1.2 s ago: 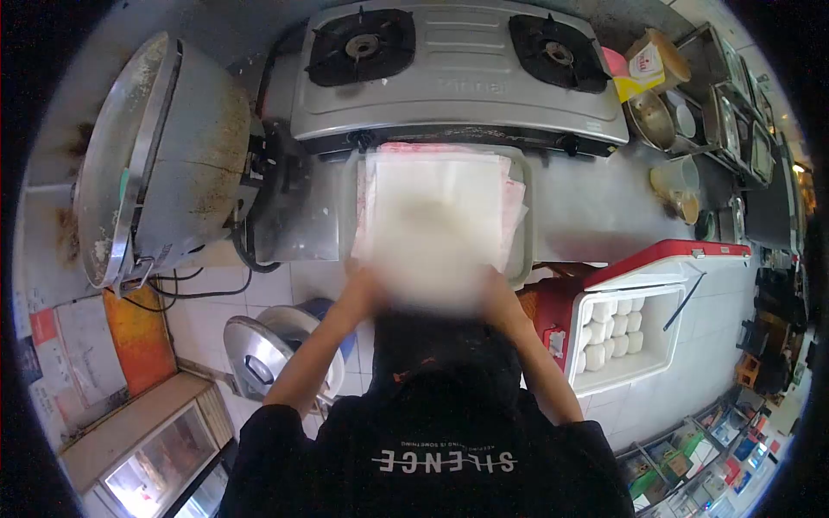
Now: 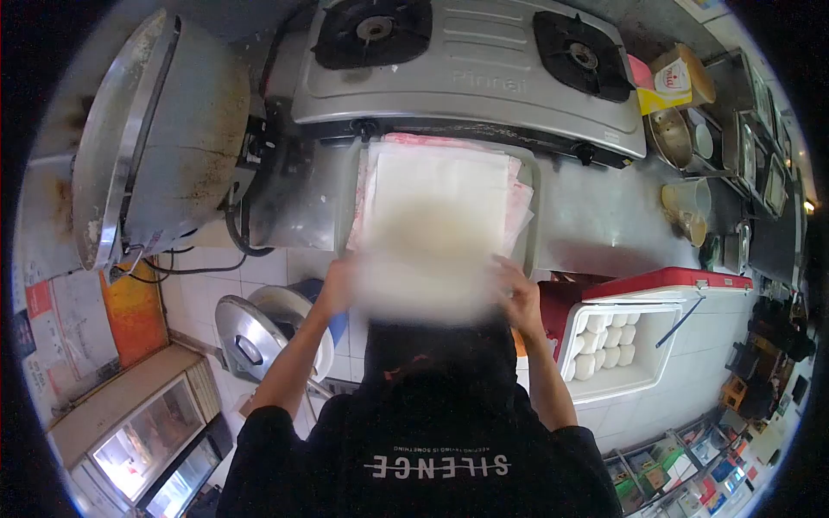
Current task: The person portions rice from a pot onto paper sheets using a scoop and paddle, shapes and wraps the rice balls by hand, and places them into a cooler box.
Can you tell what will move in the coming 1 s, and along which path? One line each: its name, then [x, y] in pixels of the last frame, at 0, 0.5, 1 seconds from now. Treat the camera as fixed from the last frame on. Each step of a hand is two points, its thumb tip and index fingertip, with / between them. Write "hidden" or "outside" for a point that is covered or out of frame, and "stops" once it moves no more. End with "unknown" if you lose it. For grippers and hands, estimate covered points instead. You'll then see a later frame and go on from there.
left hand: [376, 275]/[380, 271] [385, 249]/[384, 240] [429, 276]/[434, 260]
right hand: [488, 287]/[486, 282] [483, 212]/[491, 207] [440, 232]/[433, 221]

